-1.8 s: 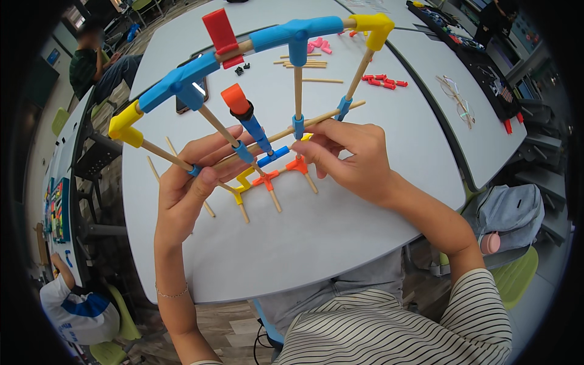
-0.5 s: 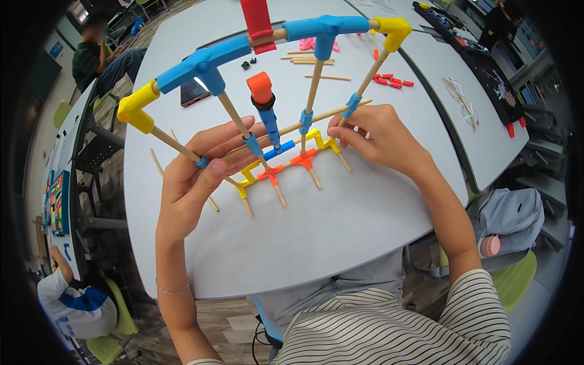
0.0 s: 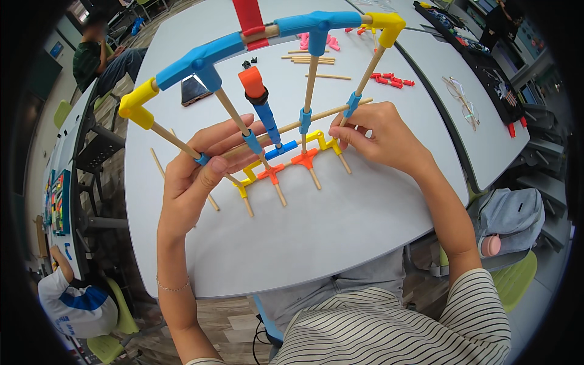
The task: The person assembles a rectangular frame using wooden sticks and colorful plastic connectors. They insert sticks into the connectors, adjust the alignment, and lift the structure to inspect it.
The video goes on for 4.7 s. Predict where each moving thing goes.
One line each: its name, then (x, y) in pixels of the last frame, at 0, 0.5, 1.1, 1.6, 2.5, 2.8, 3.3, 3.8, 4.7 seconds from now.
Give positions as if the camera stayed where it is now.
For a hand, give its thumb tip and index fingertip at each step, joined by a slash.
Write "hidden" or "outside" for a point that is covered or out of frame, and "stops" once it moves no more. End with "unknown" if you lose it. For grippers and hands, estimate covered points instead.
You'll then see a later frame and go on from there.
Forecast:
wooden stick frame with colorful connectors: (275, 132) (273, 131) (273, 130) (280, 132) (289, 138) (293, 138) (295, 135) (299, 135) (322, 126)
left hand: (221, 160)/(241, 122) (221, 159)/(240, 121) (222, 157)/(243, 122) (229, 162)/(248, 125) (239, 171)/(261, 129) (243, 172)/(265, 128) (249, 172)/(267, 127) (255, 173)/(272, 126) (259, 160)/(274, 121)
right hand: (333, 133)/(338, 131) (333, 133)/(338, 132) (340, 128)/(348, 115) (319, 142)/(320, 120) (321, 141)/(329, 126) (323, 136)/(335, 125) (323, 139)/(332, 123) (328, 136)/(334, 124) (334, 131)/(334, 117)

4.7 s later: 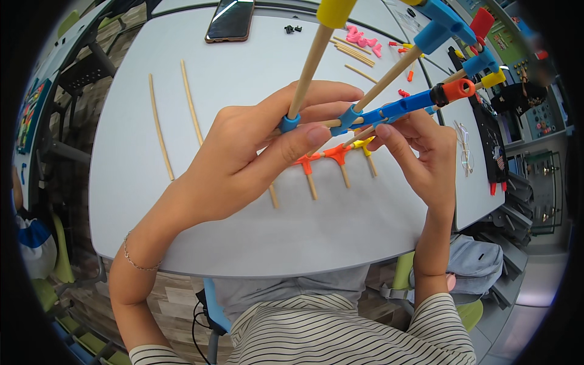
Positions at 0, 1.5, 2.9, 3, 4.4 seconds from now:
wooden stick frame with colorful connectors: (376, 119) (350, 121) (328, 115) (328, 115) (323, 116)
left hand: (311, 125)/(331, 92) (301, 137)/(311, 107) (250, 159)/(251, 158) stops
right hand: (376, 128)/(378, 115) (366, 133)/(377, 125) (360, 135)/(372, 128) stops

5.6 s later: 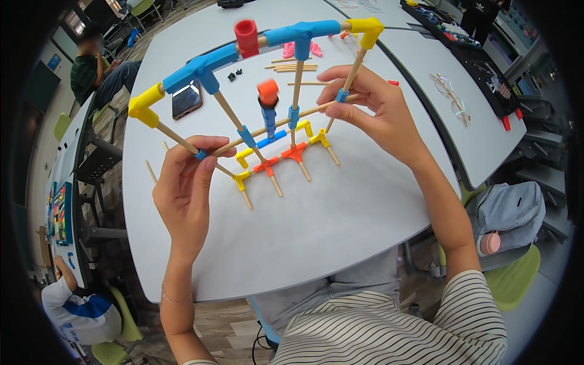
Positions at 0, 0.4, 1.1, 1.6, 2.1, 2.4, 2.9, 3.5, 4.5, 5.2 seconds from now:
wooden stick frame with colorful connectors: (270, 127) (256, 108) (245, 116) (247, 118) (254, 130) (255, 121) (257, 123) (257, 125) (265, 125) (263, 125)
left hand: (211, 159)/(209, 137) (229, 191)/(216, 181) (317, 164)/(305, 160) (318, 162)/(307, 163) (261, 175)/(256, 156) (183, 135)/(176, 100) (195, 132)/(205, 125) (194, 130)/(204, 125) (196, 131)/(205, 124) (176, 134)/(192, 111)
right hand: (326, 109)/(322, 85) (325, 137)/(326, 132) (319, 149)/(323, 144) (317, 152)/(323, 147) (321, 157)/(323, 151) (319, 153)/(317, 147) (356, 144)/(374, 138) (308, 126)/(313, 125) (322, 145)/(324, 143) (321, 146)/(325, 144)

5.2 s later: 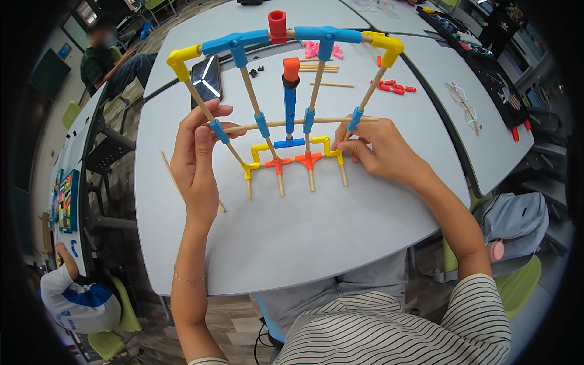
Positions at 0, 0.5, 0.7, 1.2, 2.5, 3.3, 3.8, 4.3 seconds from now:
wooden stick frame with colorful connectors: (288, 122) (293, 118) (294, 121) (291, 115) (295, 123) (289, 119) (275, 142) (278, 146)
left hand: (201, 125)/(217, 103) (224, 141)/(234, 133) (229, 147)/(236, 138) (226, 143)/(233, 128) (225, 123)/(257, 112) (220, 120)/(248, 110) (220, 121)/(252, 118) (223, 130)/(255, 125)
right hand: (341, 147)/(345, 144) (346, 136)/(349, 133) (346, 132)/(349, 132) (344, 132)/(348, 130) (346, 122)/(334, 118) (345, 118)/(336, 114) (322, 121)/(310, 132) (326, 126)/(314, 133)

